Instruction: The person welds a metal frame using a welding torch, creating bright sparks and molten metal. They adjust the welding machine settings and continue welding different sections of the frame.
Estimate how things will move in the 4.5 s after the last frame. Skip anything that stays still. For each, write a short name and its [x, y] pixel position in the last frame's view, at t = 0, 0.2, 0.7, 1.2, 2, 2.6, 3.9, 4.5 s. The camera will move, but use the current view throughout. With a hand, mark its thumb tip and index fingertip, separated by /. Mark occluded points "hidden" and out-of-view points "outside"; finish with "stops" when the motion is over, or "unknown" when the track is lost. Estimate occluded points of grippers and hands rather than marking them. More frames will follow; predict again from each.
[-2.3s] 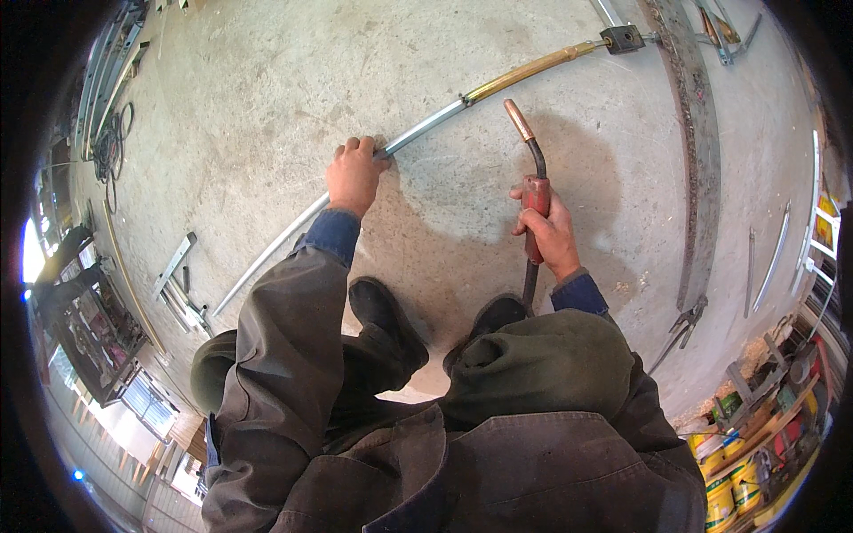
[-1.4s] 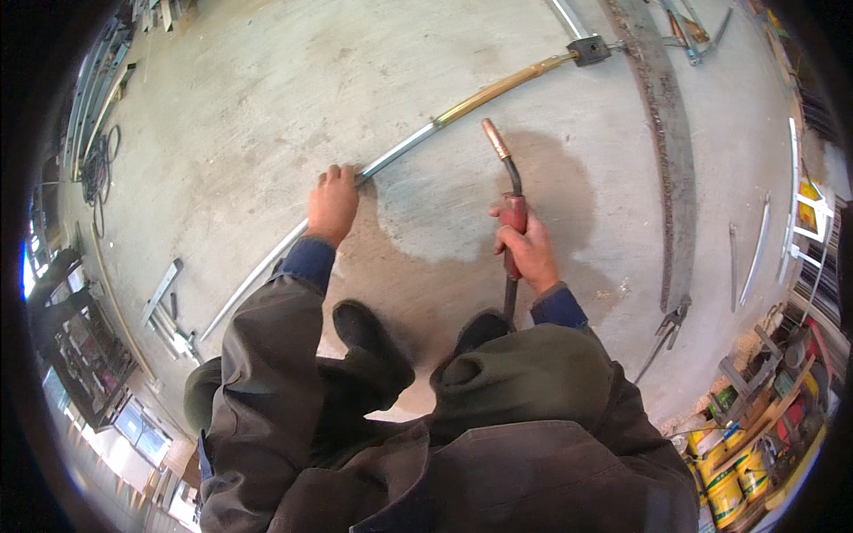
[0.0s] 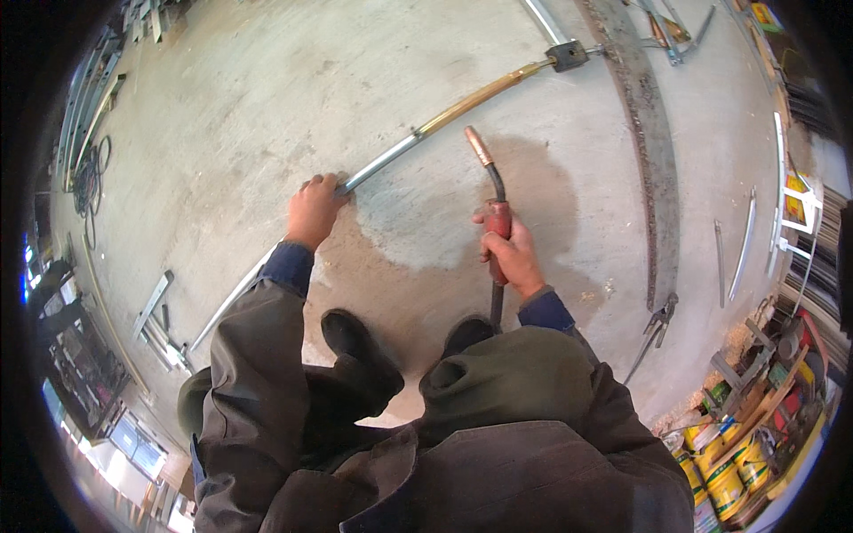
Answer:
welding torch with red handle: [498, 217] [502, 218] [496, 218] [492, 218] [495, 216] [485, 219] [646, 165] [646, 164]
right hand: [488, 234]/[485, 209] [491, 236]/[488, 207] [487, 237]/[483, 209] [483, 238]/[476, 217] [485, 235]/[477, 219] [480, 238]/[473, 213] [637, 166]/[624, 157] [635, 165]/[630, 162]

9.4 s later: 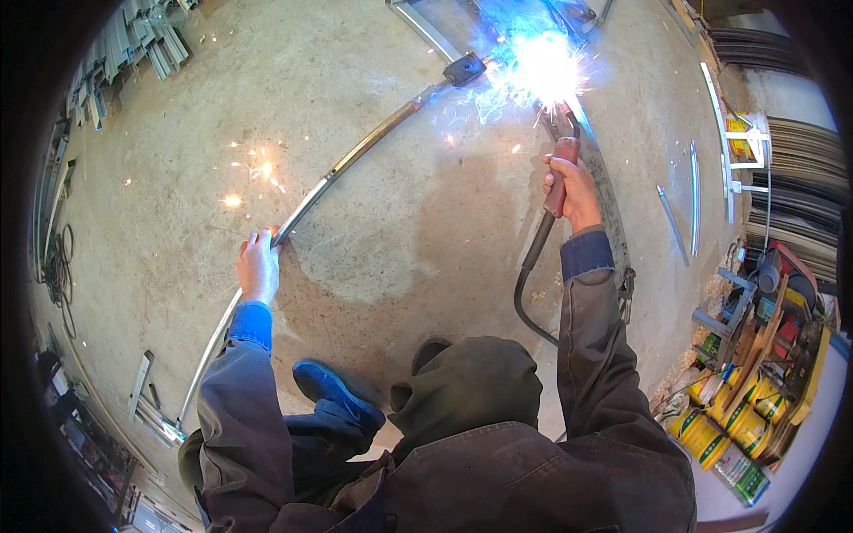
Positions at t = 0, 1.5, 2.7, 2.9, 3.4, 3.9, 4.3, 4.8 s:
welding torch with red handle: [566, 153] [464, 231] [399, 238] stops
right hand: [553, 158]/[550, 154] [459, 253]/[448, 237] [397, 257]/[390, 234] stops

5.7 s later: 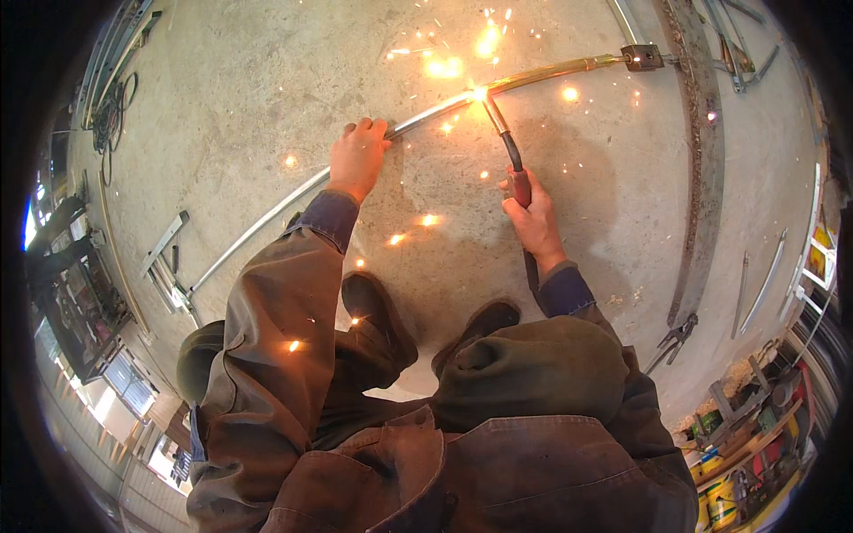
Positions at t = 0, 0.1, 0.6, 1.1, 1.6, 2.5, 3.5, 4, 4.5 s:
welding torch with red handle: [521, 184] [521, 186] [520, 186] [519, 186] [520, 186] [523, 186] [544, 194] [554, 196] [568, 195]
right hand: [508, 200]/[511, 170] [509, 202]/[511, 172] [510, 205]/[511, 178] [509, 203]/[510, 177] [506, 203]/[509, 182] [510, 202]/[513, 175] [531, 209]/[532, 179] [540, 210]/[538, 185] [550, 209]/[551, 185]

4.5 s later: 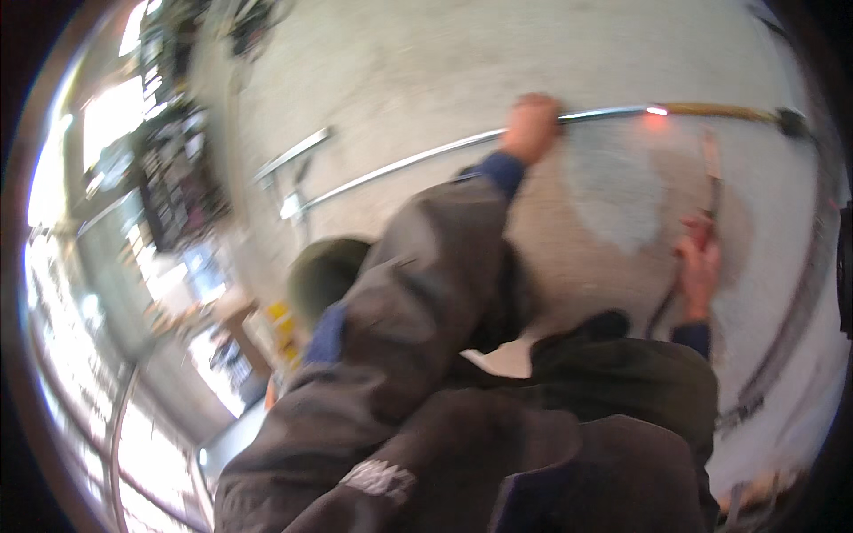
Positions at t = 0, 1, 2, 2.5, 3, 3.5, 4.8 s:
welding torch with red handle: [701, 229] [671, 220] [671, 219] [670, 218] [666, 210] stops
long silver metal tube with brass-colored end: [576, 116] [563, 115] stops
right hand: [683, 238]/[689, 215] [658, 231]/[664, 206] [657, 231]/[664, 206] [656, 229]/[663, 204] [655, 224]/[660, 197] stops

